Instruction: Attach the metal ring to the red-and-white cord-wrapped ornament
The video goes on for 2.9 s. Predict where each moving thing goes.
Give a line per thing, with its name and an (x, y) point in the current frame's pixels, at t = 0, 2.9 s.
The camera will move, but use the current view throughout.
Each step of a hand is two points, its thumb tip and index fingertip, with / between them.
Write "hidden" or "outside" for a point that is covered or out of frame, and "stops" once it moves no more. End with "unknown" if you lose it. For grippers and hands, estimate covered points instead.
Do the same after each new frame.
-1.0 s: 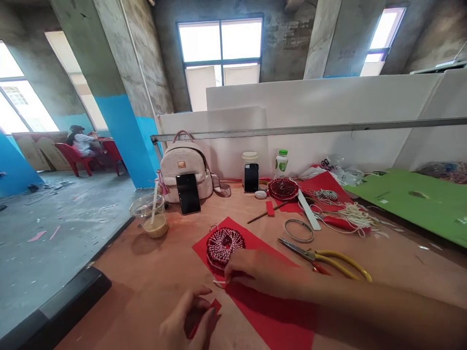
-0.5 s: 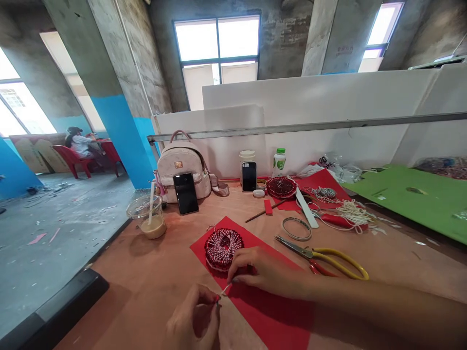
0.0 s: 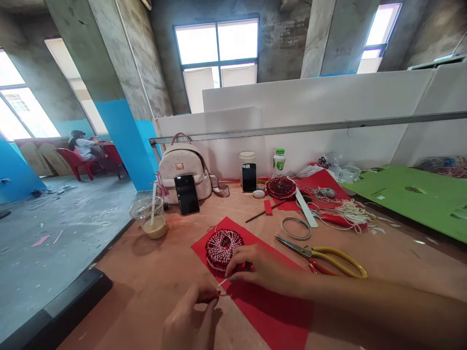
small red paper strip: (216, 296) (247, 315)
left hand: (213, 302)/(215, 298) (241, 319)/(244, 276)

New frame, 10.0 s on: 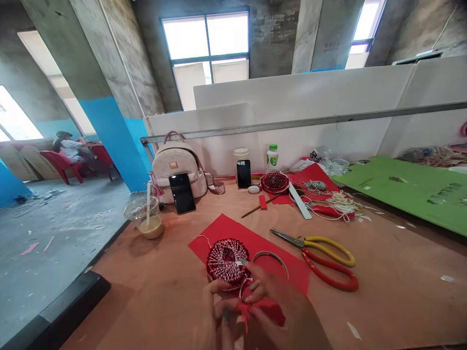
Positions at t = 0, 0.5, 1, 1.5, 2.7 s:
small red paper strip: (244, 311) (249, 295) (247, 294) (244, 291) (242, 299)
left hand: (224, 296)/(227, 291) (239, 306)/(247, 307) (241, 302)/(248, 318) (241, 303)/(248, 314) (231, 301)/(241, 312)
right hand: (258, 302)/(243, 266) (257, 300)/(249, 258) (253, 299)/(247, 260) (252, 302)/(253, 311) (246, 304)/(243, 309)

